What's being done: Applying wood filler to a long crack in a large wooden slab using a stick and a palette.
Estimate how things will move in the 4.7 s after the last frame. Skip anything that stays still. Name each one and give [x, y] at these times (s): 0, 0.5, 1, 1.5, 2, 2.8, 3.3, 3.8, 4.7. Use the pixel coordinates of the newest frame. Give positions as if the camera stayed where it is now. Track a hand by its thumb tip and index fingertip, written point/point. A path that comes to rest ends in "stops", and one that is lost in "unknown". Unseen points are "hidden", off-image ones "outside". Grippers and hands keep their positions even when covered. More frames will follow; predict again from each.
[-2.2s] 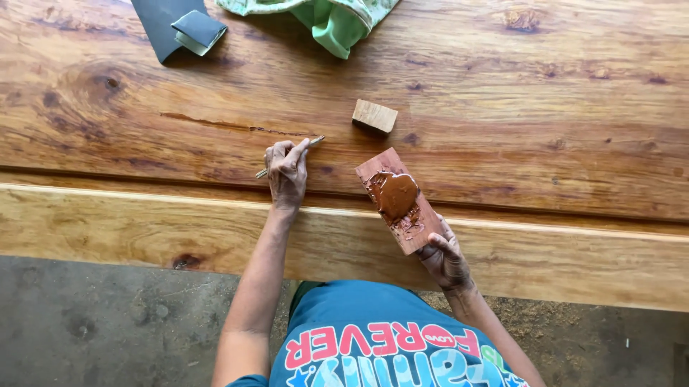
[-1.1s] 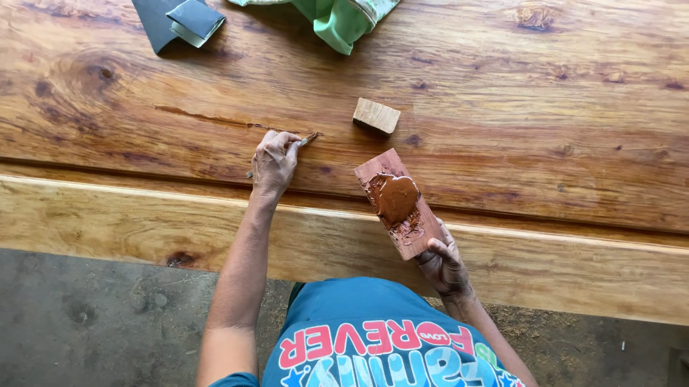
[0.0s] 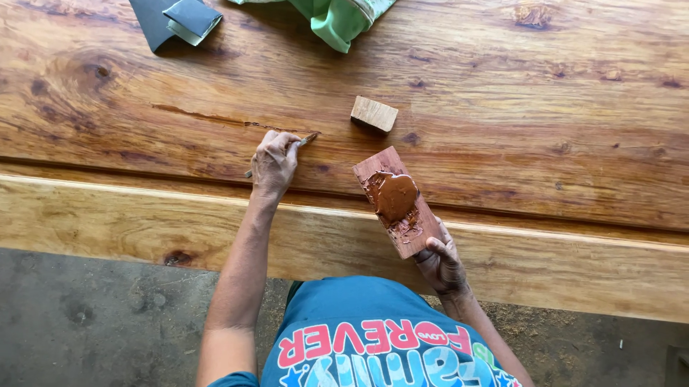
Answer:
thin wooden applicator stick: [282, 154] [285, 155] [278, 156] [272, 157] [268, 161] [262, 157] [266, 158] [262, 160] [256, 162]
left hand: [298, 145]/[300, 144] [301, 144]/[303, 143] [294, 144]/[295, 143] [287, 145]/[289, 144] [282, 145]/[283, 145] [279, 144]/[280, 145] [276, 145]/[277, 145] [274, 144]/[275, 144] [268, 145]/[269, 145]

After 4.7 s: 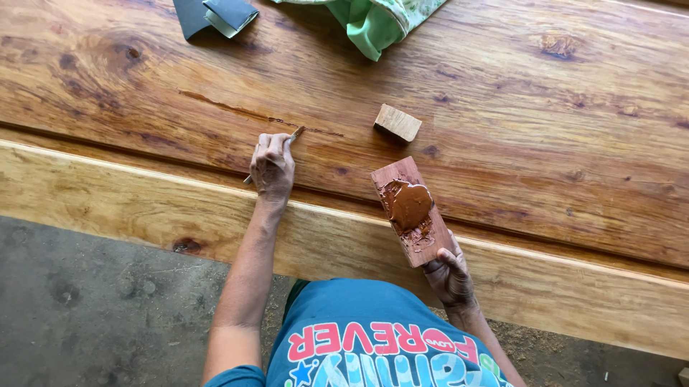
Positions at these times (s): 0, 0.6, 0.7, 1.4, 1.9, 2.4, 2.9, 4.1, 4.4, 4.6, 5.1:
thin wooden applicator stick: [274, 155] [263, 151] [264, 152] [257, 154] [259, 154] [256, 155] [248, 152] [268, 156] [260, 155] [268, 156] [275, 156]
left hand: [289, 140]/[289, 140] [277, 137]/[278, 137] [278, 138]/[279, 138] [272, 138]/[273, 139] [274, 138]/[275, 138] [268, 138]/[269, 139] [259, 135]/[257, 135] [278, 139]/[278, 137] [270, 138]/[270, 136] [279, 139]/[278, 137] [286, 138]/[285, 137]

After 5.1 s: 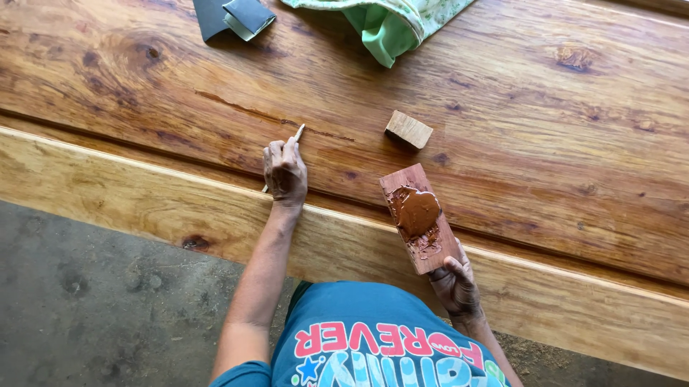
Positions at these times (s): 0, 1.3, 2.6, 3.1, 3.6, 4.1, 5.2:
thin wooden applicator stick: [284, 158] [308, 163] [399, 151] [343, 189] [370, 187] [362, 200] [365, 206]
reddish wooden palette with brown filler: [419, 218] [420, 219] [445, 224] [436, 213] [433, 215] [424, 225] [427, 217]
small pale wooden block: [409, 130] [409, 130] [432, 117] stops
left hand: [295, 140]/[294, 139] [321, 147]/[320, 145] [403, 144]/[408, 137] [368, 186]/[370, 180] [390, 188]/[395, 189] [383, 205]/[386, 201] [387, 212]/[389, 210]
right hand: [445, 258]/[448, 233] [446, 258]/[449, 232] [462, 261]/[465, 236] [457, 256]/[462, 233] [456, 257]/[460, 235] [455, 264]/[452, 246] [455, 261]/[455, 239]

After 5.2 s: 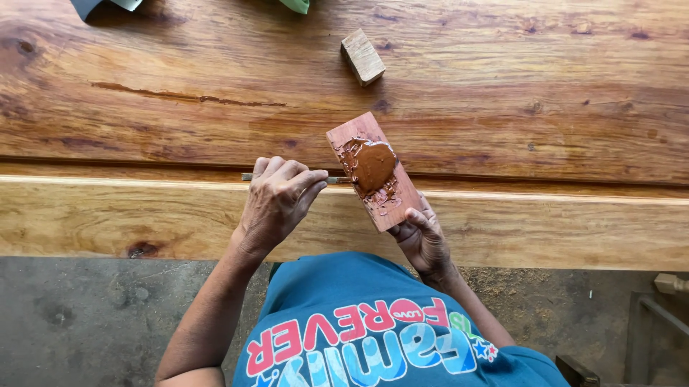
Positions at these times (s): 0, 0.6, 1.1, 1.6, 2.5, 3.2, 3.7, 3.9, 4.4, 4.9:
thin wooden applicator stick: [296, 178] [298, 175] [299, 170] [307, 186] [316, 109] [316, 110] [311, 110] [308, 111] [302, 110] [302, 108]
reddish wooden palette with brown filler: [375, 172] [374, 171] [374, 172] [373, 174] [425, 188] [419, 189] stops
left hand: [322, 179]/[323, 177] [322, 174]/[321, 175] [322, 170]/[323, 170] [325, 189]/[329, 181] [328, 109]/[333, 104] [331, 110]/[335, 105] [329, 111]/[330, 109] [326, 111]/[327, 110] [321, 112]/[322, 109] [323, 110]/[320, 108]
right hand: [409, 212]/[407, 188] [409, 209]/[407, 188] [409, 212]/[407, 190] [407, 213]/[405, 191] [453, 219]/[447, 184] [448, 224]/[443, 191] stops

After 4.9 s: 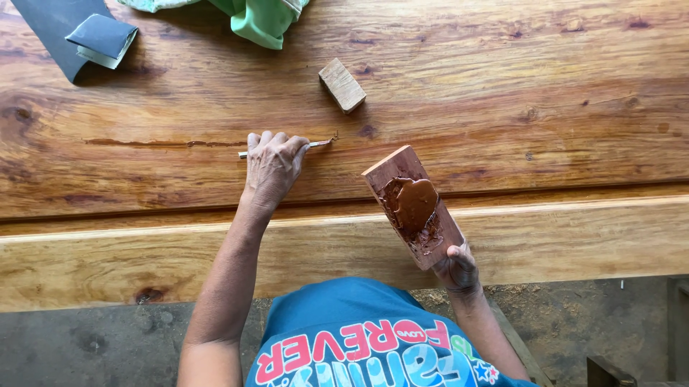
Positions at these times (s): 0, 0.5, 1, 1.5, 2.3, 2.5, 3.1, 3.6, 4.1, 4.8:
thin wooden applicator stick: [286, 147] [284, 148] [278, 147] [265, 148] [252, 152] [256, 153] [244, 152] [236, 153] [231, 157] [223, 157]
left hand: [308, 146]/[305, 144] [304, 146]/[301, 145] [296, 146]/[292, 146] [286, 146]/[281, 145] [271, 150]/[265, 150] [271, 152]/[267, 151] [257, 149]/[256, 149] [247, 149]/[248, 149] [239, 150]/[243, 151] [243, 150]/[248, 155]
right hand: [448, 246]/[443, 210] [446, 246]/[442, 210] [444, 244]/[438, 203] [447, 245]/[443, 209] [443, 244]/[438, 208] [443, 260]/[423, 191] [438, 261]/[422, 191] [444, 246]/[440, 210] [443, 248]/[436, 203] [445, 244]/[440, 208]

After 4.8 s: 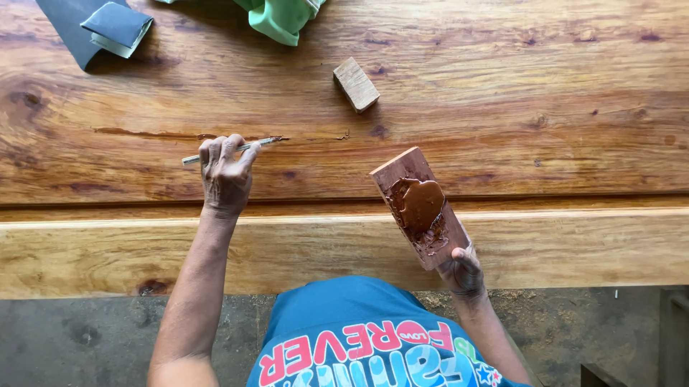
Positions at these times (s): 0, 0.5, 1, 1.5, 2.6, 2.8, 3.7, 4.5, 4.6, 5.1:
thin wooden applicator stick: [231, 149] [269, 144] [305, 125] [310, 131] [306, 137] [302, 138] [277, 144] [288, 152] [284, 153] [275, 158]
left hand: [252, 143]/[257, 149] [289, 138]/[294, 139] [328, 126]/[330, 124] [331, 134]/[333, 131] [323, 141]/[325, 140] [319, 141]/[321, 140] [298, 143]/[301, 143] [306, 148]/[312, 146] [301, 148]/[307, 147] [291, 150]/[295, 148]

